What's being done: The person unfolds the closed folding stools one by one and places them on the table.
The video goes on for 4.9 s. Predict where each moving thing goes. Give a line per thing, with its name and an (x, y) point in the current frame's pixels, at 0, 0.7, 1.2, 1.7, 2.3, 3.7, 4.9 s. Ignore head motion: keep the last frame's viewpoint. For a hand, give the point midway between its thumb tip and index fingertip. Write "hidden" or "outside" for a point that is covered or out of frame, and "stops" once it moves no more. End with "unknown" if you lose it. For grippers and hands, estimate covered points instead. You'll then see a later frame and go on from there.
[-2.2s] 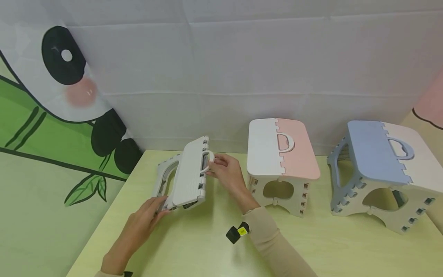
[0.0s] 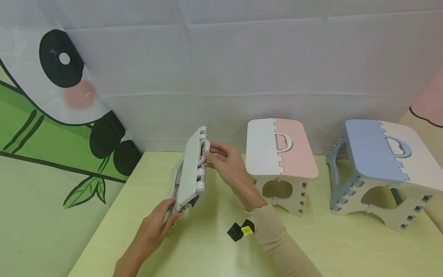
left hand: (174, 206) (178, 208) (183, 208) (185, 208) stops
right hand: (200, 148) (197, 147) (196, 144) (193, 142) (190, 142) (183, 157) (189, 178)

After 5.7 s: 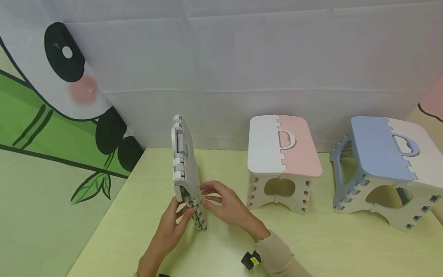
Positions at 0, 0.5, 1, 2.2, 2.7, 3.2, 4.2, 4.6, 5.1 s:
left hand: (186, 200) (186, 200) (187, 200) (181, 203) (178, 203) (176, 204) (171, 205) (169, 205) (167, 204)
right hand: (195, 193) (192, 199) (189, 201) (190, 202) (193, 201) (195, 201) (199, 199) stops

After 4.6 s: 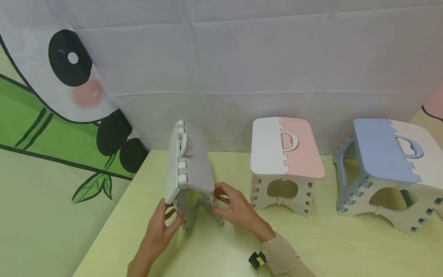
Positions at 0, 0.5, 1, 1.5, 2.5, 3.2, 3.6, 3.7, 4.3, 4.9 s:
left hand: (174, 205) (172, 204) (170, 204) (169, 204) (168, 203) (162, 205) (155, 199) (153, 197) (149, 189) (159, 184)
right hand: (204, 198) (205, 198) (207, 198) (209, 197) (210, 197) (214, 190) (216, 182) (216, 181) (213, 174) (202, 176)

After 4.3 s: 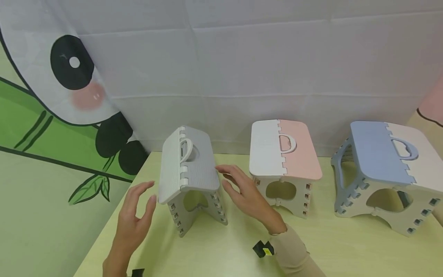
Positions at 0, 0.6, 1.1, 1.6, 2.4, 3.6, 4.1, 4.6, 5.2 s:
left hand: (149, 190) (159, 185) (167, 187) (168, 190) (167, 191) (168, 190) (171, 191) (171, 191) (170, 188)
right hand: (213, 175) (202, 177) (193, 183) (193, 185) (193, 185) (193, 186) (193, 187) (193, 185) (192, 184)

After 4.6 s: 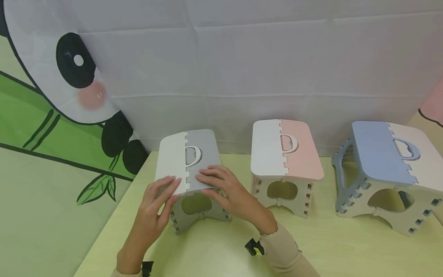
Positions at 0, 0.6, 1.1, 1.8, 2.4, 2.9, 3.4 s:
grey and white folding stool: (191, 176) (191, 174) (189, 172) (187, 169) (186, 167) (185, 166) hidden
left hand: (173, 190) (172, 187) (169, 185) (166, 180) (164, 177) (164, 174) unknown

